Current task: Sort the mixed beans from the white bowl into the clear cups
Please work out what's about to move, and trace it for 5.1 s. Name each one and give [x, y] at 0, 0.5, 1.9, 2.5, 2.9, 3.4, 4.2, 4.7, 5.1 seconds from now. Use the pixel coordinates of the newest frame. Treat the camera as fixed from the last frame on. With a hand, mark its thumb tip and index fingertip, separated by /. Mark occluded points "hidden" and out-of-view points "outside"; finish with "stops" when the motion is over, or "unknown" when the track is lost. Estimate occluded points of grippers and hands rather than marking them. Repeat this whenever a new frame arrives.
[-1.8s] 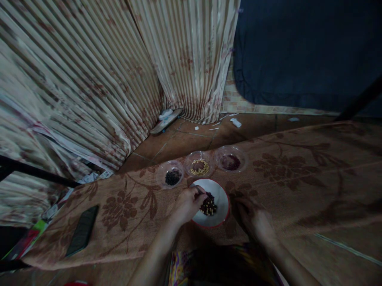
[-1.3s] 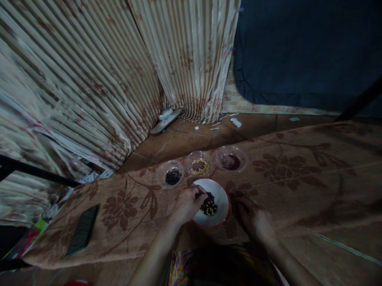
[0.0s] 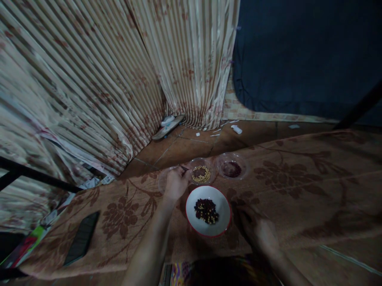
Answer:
metal tweezers: [183, 172] [199, 199] [199, 200] [199, 199] [200, 199] [200, 199] [185, 174] [197, 198] [199, 202]
left hand: [191, 172]/[192, 175] [205, 203]/[206, 204] [206, 204]/[207, 205] [207, 206]/[210, 207] [208, 206]/[210, 206] [208, 206]/[211, 206] [194, 177]/[195, 178] [203, 201]/[204, 202] [206, 209]/[208, 210]

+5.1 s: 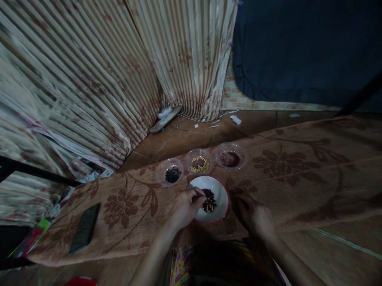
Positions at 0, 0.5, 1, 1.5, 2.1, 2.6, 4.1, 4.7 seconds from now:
metal tweezers: [198, 191] [198, 190] [197, 190] [197, 190] [194, 180] [180, 170] [197, 189] [197, 189]
left hand: [204, 198]/[206, 199] [207, 196]/[210, 197] [208, 199]/[212, 199] [208, 198]/[211, 199] [197, 181]/[198, 182] [191, 173]/[191, 173] [202, 193]/[203, 194] [202, 193]/[203, 194]

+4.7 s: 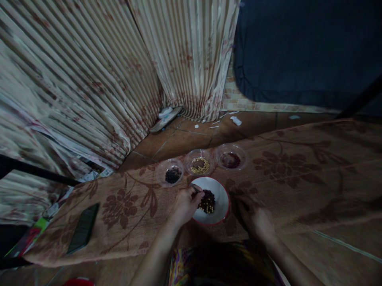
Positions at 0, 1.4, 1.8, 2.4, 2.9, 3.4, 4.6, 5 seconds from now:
metal tweezers: [197, 190] hidden [256, 221] [228, 198] [231, 204] [236, 202] [237, 201] [232, 203]
left hand: [202, 194]/[203, 195] [215, 212]/[220, 207] [214, 236]/[212, 221] [185, 215]/[188, 212] [186, 215]/[191, 215] stops
right hand: [239, 202]/[234, 199] [234, 217]/[232, 201] [234, 218]/[234, 208] [223, 200]/[226, 197] [226, 206]/[225, 203] [230, 203]/[232, 202] [230, 204]/[233, 201] [226, 205]/[228, 203]

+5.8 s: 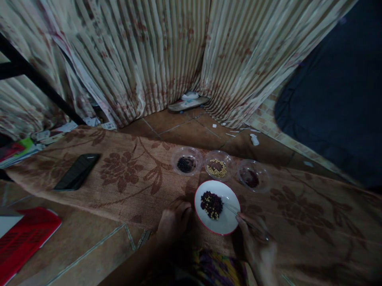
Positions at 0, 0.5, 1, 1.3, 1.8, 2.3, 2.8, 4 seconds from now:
metal tweezers: [244, 218] [296, 202] [275, 223] [248, 220] [244, 221] [243, 221] [242, 221] [239, 223]
right hand: [239, 219]/[238, 218] [285, 194]/[285, 197] [262, 216]/[260, 213] [242, 220]/[240, 218] [238, 220]/[237, 217] [237, 219]/[236, 216] [237, 220]/[236, 216] [235, 223]/[233, 217]

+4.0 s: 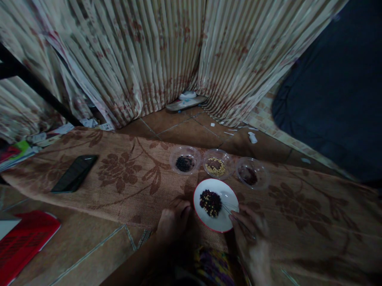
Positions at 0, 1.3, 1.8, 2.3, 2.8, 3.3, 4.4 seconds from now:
metal tweezers: [238, 221] [290, 214] [291, 208] [246, 219] [243, 219] [243, 219] hidden
right hand: [234, 221]/[232, 215] [275, 203]/[273, 204] [276, 202]/[274, 203] [242, 218]/[239, 217] [237, 218]/[235, 216] [238, 220]/[236, 216] unknown

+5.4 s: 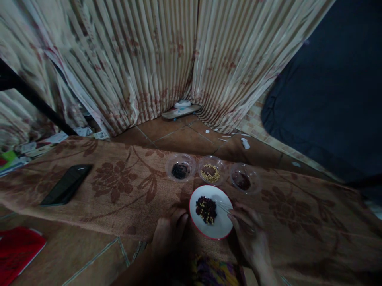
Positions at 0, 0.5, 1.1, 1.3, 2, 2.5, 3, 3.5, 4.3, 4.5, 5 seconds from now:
metal tweezers: [235, 217] [237, 219] [237, 219] [236, 215] [234, 215] [233, 216] [234, 216] [233, 217] [232, 217] [234, 217] [269, 209]
right hand: [231, 218]/[229, 214] [230, 218]/[228, 217] [228, 218]/[226, 217] [230, 215]/[229, 212] [228, 215]/[226, 212] [228, 216]/[226, 213] [227, 216]/[226, 213] [228, 217]/[226, 213] [228, 217]/[226, 214] [229, 217]/[227, 214] [257, 204]/[255, 200]

